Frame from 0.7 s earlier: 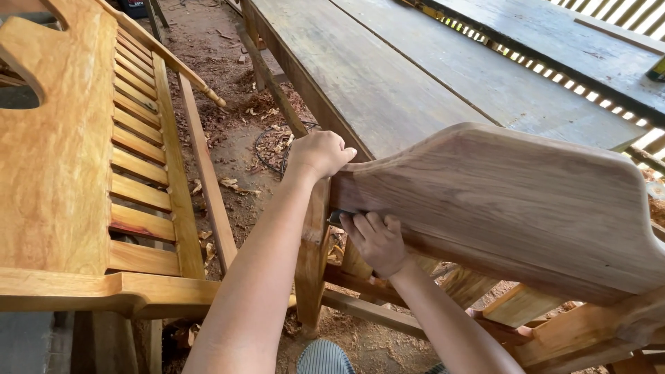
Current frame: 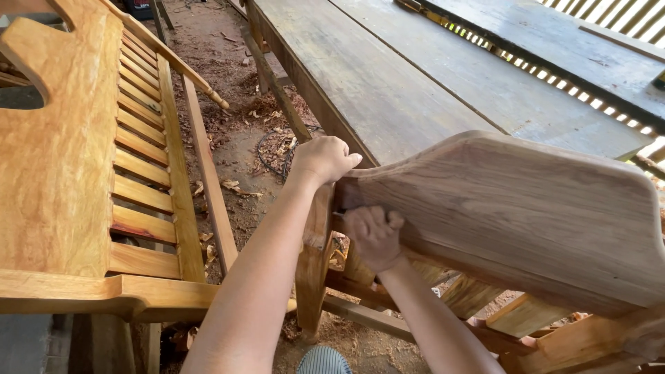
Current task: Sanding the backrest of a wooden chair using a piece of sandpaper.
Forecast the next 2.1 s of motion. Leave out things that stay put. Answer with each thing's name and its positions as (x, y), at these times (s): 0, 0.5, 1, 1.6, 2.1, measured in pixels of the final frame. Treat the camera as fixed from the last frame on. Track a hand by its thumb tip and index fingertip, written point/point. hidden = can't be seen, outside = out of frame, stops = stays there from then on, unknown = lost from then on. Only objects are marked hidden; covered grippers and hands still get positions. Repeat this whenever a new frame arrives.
small dark piece of sandpaper: (362, 215) (355, 214) (361, 218) (401, 232) (432, 241)
right hand: (347, 213)/(347, 213) (346, 219)/(349, 212) (346, 222)/(356, 214) (387, 230)/(393, 225) (423, 245)/(422, 236)

